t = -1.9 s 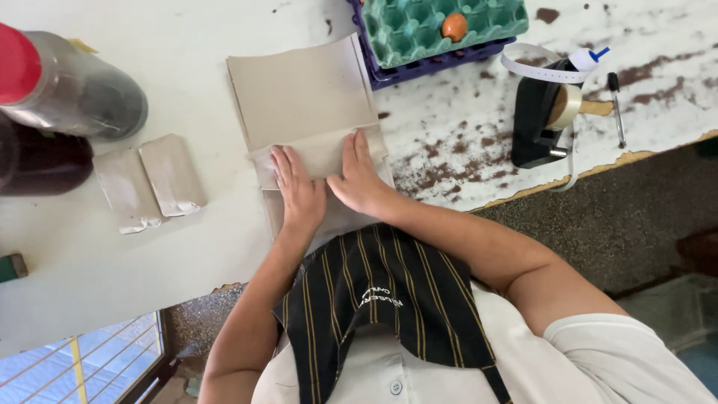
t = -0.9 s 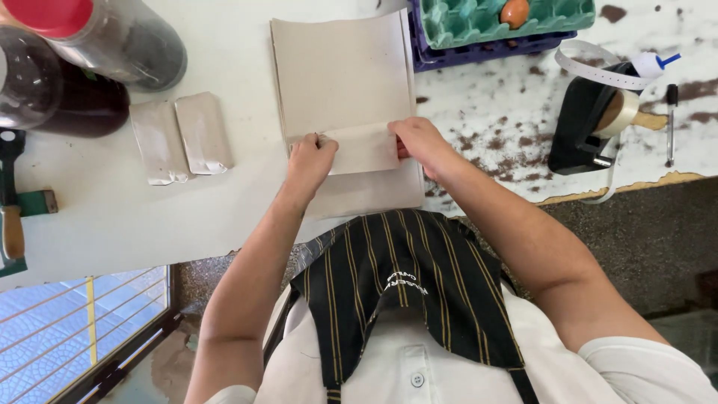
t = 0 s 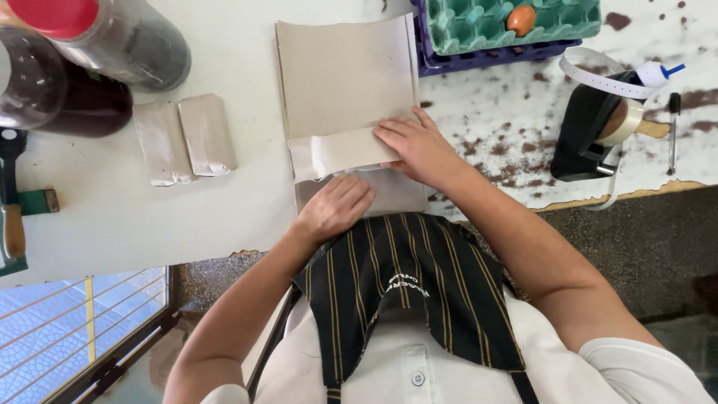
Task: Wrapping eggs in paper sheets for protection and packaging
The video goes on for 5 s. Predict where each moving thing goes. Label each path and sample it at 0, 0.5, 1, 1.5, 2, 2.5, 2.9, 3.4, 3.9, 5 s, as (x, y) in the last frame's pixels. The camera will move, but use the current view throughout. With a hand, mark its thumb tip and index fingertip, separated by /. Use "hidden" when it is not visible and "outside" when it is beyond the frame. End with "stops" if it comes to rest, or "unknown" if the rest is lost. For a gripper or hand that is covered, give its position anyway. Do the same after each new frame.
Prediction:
left hand: (363, 194)/(373, 183) (360, 172)/(350, 138) (355, 177)/(344, 123) (346, 179)/(342, 129) (344, 145)/(339, 129) (341, 130)/(336, 131) (340, 133)/(336, 132) (336, 95)/(338, 89) (335, 173)/(349, 131) (339, 152)/(327, 144)
right hand: (390, 166)/(377, 131) (365, 181)/(366, 142) (368, 168)/(378, 115) (386, 137)/(384, 124) (383, 136)/(385, 123) (383, 125)/(389, 115) (388, 134)/(390, 125) (390, 133)/(357, 61) (385, 136)/(389, 131) (372, 154)/(391, 130)

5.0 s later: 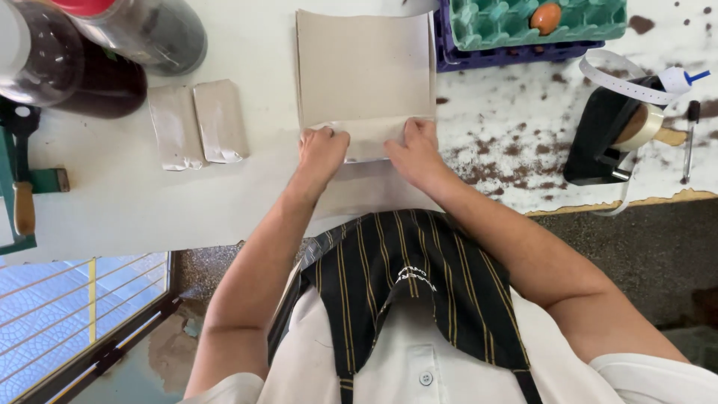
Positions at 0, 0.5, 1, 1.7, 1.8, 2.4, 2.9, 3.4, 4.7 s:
beige paper-wrapped egg packet: (368, 140) (374, 148) (375, 149) (376, 147) (376, 149) (373, 138) (375, 165) (378, 168) (392, 175)
left hand: (350, 145)/(338, 136) (347, 138)/(341, 145) (347, 182)/(332, 140) (332, 156)/(330, 143) (332, 156)/(326, 148) (338, 157)/(332, 148) (368, 121)/(356, 125) (366, 131)/(366, 124) (390, 175)/(398, 142)
right hand: (384, 147)/(404, 125) (403, 125)/(401, 135) (420, 160)/(414, 129) (422, 136)/(425, 127) (422, 141)/(429, 134) (403, 143)/(412, 137) (391, 198)/(401, 208) (375, 128)/(369, 108) (576, 151)/(617, 144)

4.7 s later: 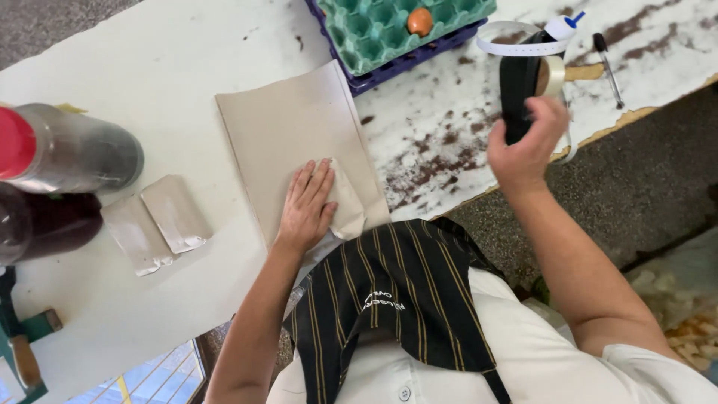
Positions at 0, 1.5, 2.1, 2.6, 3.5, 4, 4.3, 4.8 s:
beige paper-wrapped egg packet: (340, 202) (341, 202) (337, 200) (331, 198) (320, 193) (323, 201) (325, 205) (323, 210)
left hand: (337, 202)/(333, 170) (333, 200)/(331, 175) (328, 193)/(327, 182) (345, 226)/(324, 219) (308, 156)/(299, 141) (313, 163)/(308, 161) (306, 175)/(302, 165) (298, 182)/(301, 185)
right hand: (496, 118)/(524, 100) (373, 178)/(356, 159) (332, 171)/(346, 169) (323, 164)/(313, 156) (312, 172)/(312, 141) (310, 169)/(309, 163) (316, 173)/(311, 163) (320, 177)/(320, 171)

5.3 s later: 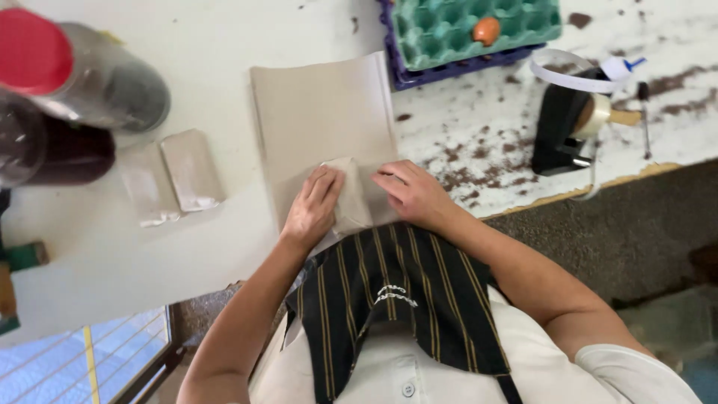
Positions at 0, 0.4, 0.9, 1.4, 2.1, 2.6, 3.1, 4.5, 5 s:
beige paper-wrapped egg packet: (348, 198) (348, 196) (349, 195) (348, 197) (347, 198) (350, 201) (356, 195) (364, 197) (364, 192)
stack of beige paper sheets: (330, 146) (330, 146) (330, 146) (330, 146) (330, 146) (330, 146) (351, 132) (356, 142) (347, 139)
left hand: (328, 191)/(344, 174) (331, 187)/(346, 175) (332, 185)/(347, 174) (329, 188)/(344, 177) (329, 189)/(341, 177) (325, 180)/(337, 180) (324, 176)/(323, 154) (327, 84)/(289, 50) (292, 81)/(293, 51)
right hand: (389, 186)/(374, 174) (603, 143)/(597, 149) (576, 165)/(571, 178) (469, 185)/(464, 180) (336, 167)/(355, 159) (343, 174)/(340, 159) (349, 180)/(352, 163) (363, 181)/(360, 163) (366, 178)/(361, 163)

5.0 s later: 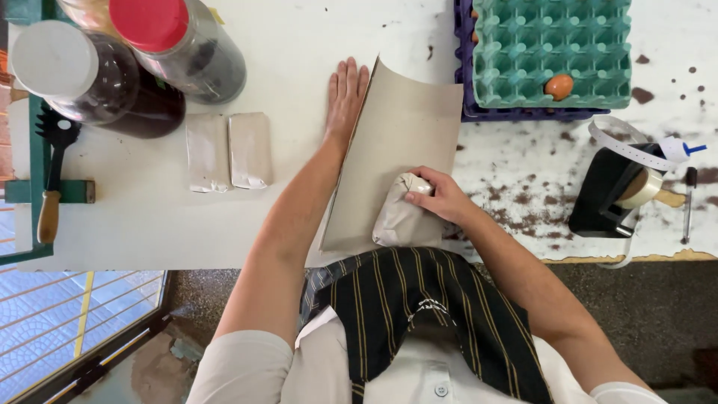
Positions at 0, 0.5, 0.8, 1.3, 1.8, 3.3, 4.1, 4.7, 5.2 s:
beige paper-wrapped egg packet: (401, 211) (402, 212) (406, 211) (395, 202) (304, 217) (213, 140) stops
stack of beige paper sheets: (395, 157) (389, 163) (389, 163) (389, 163) (389, 163) (382, 167) (372, 151) stops
left hand: (355, 92)/(363, 66) (327, 16)/(332, 11) outside (341, 110)/(347, 125) (302, 199)/(303, 192) (324, 205)/(317, 190) (326, 192)/(311, 183) (315, 190)/(311, 190) (313, 192)/(309, 185)
right hand: (406, 198)/(404, 182) (408, 199)/(404, 183) (409, 200)/(407, 185) (398, 204)/(398, 174) (320, 281)/(307, 277) (418, 210)/(433, 183) (423, 206)/(434, 188) (542, 90)/(572, 74) (576, 88)/(581, 71)

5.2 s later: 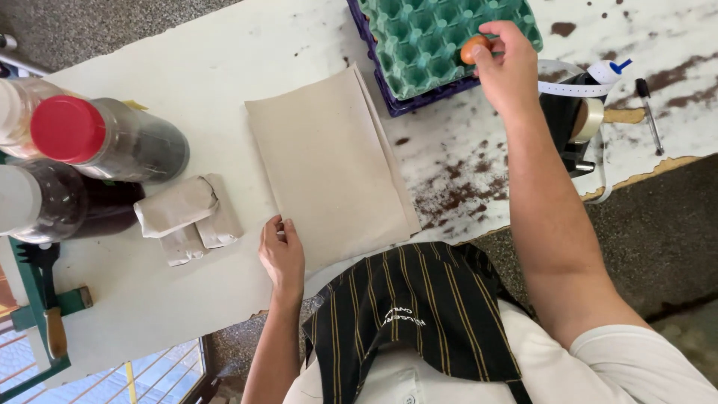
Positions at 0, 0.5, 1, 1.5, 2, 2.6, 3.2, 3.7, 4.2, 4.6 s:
brown egg: (476, 50) (531, 42) (643, 187) outside outside outside outside outside outside outside
left hand: (286, 223)/(281, 218) (282, 229)/(275, 222) (355, 223)/(353, 211) (569, 228)/(576, 217) outside outside outside outside outside outside
right hand: (481, 47)/(480, 30) (536, 42)/(540, 28) (692, 212)/(658, 172) outside outside outside outside outside outside outside

